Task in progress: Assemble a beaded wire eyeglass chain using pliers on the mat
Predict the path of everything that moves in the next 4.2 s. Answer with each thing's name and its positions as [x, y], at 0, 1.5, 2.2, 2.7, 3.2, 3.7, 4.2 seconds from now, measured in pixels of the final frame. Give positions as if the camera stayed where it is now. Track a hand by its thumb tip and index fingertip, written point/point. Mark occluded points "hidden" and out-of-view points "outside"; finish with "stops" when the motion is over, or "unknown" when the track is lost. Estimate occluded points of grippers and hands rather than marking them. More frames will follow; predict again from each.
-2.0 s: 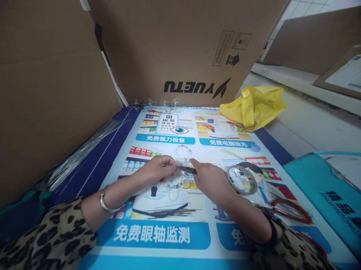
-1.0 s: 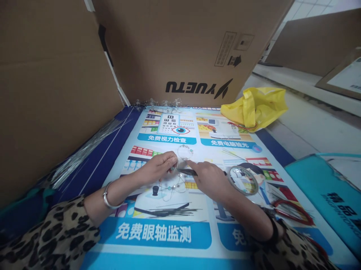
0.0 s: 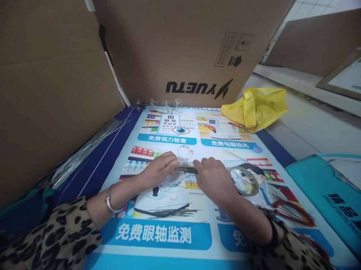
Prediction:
left hand: [179, 161]/[174, 172] [177, 164]/[177, 164] [179, 165]/[178, 162] [184, 166]/[179, 156] [183, 169]/[180, 169] [183, 170]/[179, 169] [179, 174]/[179, 174]
right hand: [201, 170]/[197, 168] [203, 169]/[199, 168] [202, 170]/[199, 168] [199, 170]/[194, 165] stops

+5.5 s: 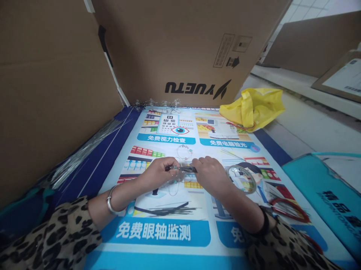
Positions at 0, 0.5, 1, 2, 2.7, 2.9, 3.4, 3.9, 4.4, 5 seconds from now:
needle-nose pliers with yellow handles: [193, 170] [194, 169] [193, 170] [193, 169] [192, 170] [192, 170] [193, 169] [184, 193] [175, 213] [176, 216]
left hand: [177, 172]/[178, 173] [180, 168]/[178, 171] [176, 167]/[178, 171] [176, 169]/[177, 173] [176, 169]/[175, 173] [176, 169]/[175, 173] [177, 168]/[176, 172] [172, 162]/[175, 166] [170, 161]/[171, 160] [171, 162]/[170, 164]
right hand: [199, 169]/[196, 168] [199, 171]/[193, 166] [197, 172]/[189, 162] [198, 170]/[192, 164] [200, 169]/[195, 167] [199, 169]/[195, 167] [198, 171]/[191, 165] [183, 194]/[183, 194] [181, 210]/[180, 211] [185, 212]/[177, 215]

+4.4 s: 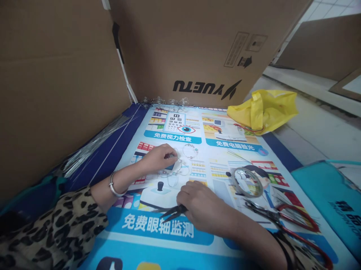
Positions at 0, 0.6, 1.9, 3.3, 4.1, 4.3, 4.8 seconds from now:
needle-nose pliers with yellow handles: [179, 210] [180, 213] [204, 174] [206, 166] stops
beaded silver wire piece: [178, 171] [179, 172] [183, 180] [184, 176] [185, 175] [185, 175] [183, 171]
right hand: [186, 208]/[184, 209] [189, 210]/[181, 212] [192, 183]/[188, 181] [191, 174]/[193, 175] [190, 172]/[193, 173] [190, 171]/[193, 172] [200, 164]/[199, 163]

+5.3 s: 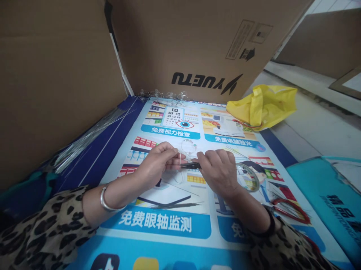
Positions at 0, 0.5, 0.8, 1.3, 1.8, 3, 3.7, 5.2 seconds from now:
needle-nose pliers with yellow handles: [196, 166] [194, 167] [194, 168] [195, 167] [197, 172] [189, 171] stops
left hand: [179, 149]/[175, 153] [180, 151]/[176, 154] [181, 152]/[176, 155] [183, 150]/[177, 154] [186, 156]/[184, 160] [184, 156]/[177, 161] stops
right hand: [199, 160]/[199, 155] [199, 161]/[197, 156] [200, 161]/[198, 160] [200, 166]/[198, 168] [195, 171]/[195, 174] [193, 163]/[191, 159] stops

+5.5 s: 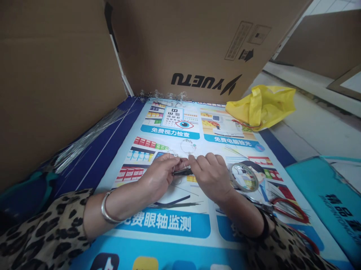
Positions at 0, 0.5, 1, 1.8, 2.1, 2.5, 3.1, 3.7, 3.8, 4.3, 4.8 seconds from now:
needle-nose pliers with yellow handles: [189, 172] [190, 172] [191, 170] [197, 163] [200, 161] [199, 162] [197, 164] stops
left hand: [184, 158]/[177, 162] [186, 158]/[176, 162] [186, 156]/[183, 163] [178, 149]/[177, 154] [180, 154]/[180, 158] [177, 148]/[177, 152] [164, 152]/[162, 154] [165, 151]/[163, 156] [165, 150]/[162, 156] [168, 151]/[167, 156] [170, 150]/[170, 154]
right hand: [193, 164]/[190, 157] [195, 164]/[190, 155] [198, 170]/[191, 165] [201, 164]/[193, 156] [201, 162]/[196, 155] [200, 164]/[193, 156] stops

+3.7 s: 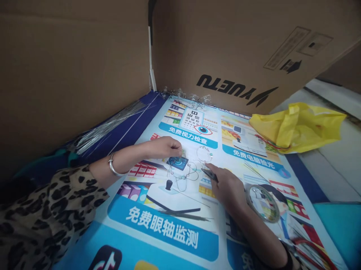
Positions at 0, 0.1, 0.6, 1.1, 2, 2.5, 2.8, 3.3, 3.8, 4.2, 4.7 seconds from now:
left hand: [182, 154]/[178, 159] [182, 154]/[178, 159] [186, 156]/[184, 160] [188, 156]/[187, 159] [189, 155]/[188, 157] [189, 155]/[188, 157] [191, 156]/[188, 158] [190, 155]/[186, 158] [194, 155]/[188, 159] [195, 161]/[189, 163] [194, 162]/[188, 162]

